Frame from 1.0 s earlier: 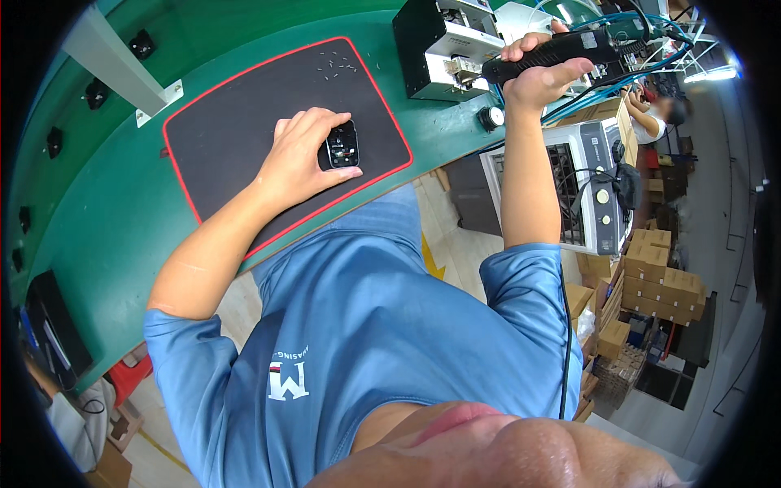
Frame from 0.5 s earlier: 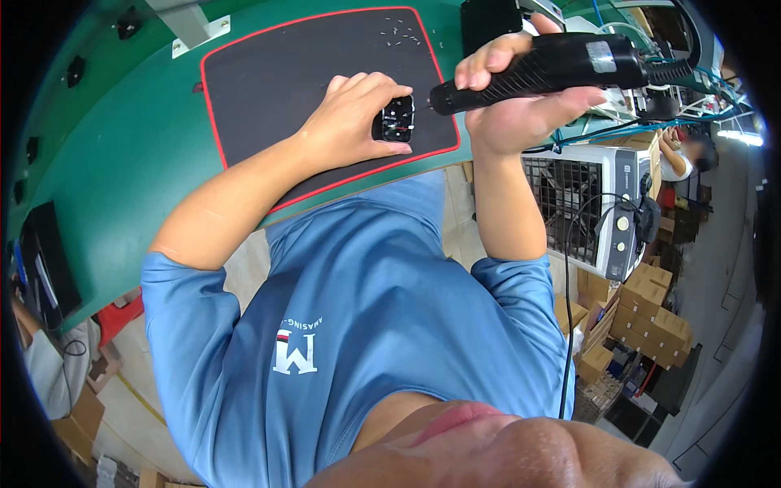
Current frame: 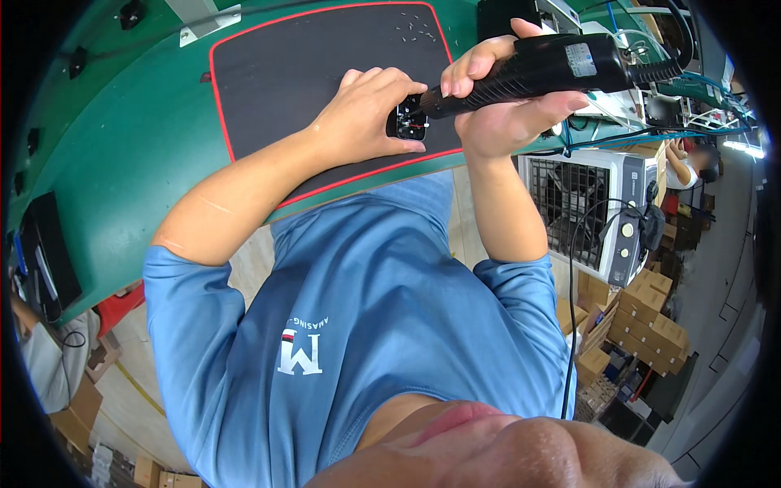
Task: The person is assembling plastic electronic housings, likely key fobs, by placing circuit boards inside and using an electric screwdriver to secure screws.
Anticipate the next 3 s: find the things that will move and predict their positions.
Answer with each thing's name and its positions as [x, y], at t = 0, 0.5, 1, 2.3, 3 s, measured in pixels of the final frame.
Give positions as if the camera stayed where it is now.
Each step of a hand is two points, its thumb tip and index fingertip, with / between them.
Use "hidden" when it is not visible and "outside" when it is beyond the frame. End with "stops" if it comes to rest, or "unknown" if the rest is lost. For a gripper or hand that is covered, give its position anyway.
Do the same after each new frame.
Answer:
black electric screwdriver: [531, 73] [531, 74] [515, 45] [360, 112] [351, 87]
black plastic housing with circuit board: [409, 117] [411, 117] [404, 109] outside outside
left hand: [414, 148]/[423, 92] [416, 147]/[423, 90] [410, 140]/[415, 86] [217, 168]/[211, 155] [255, 164]/[255, 155]
right hand: [597, 129]/[518, 20] [595, 133]/[519, 22] [594, 79]/[503, 2] [359, 131]/[360, 96] unknown

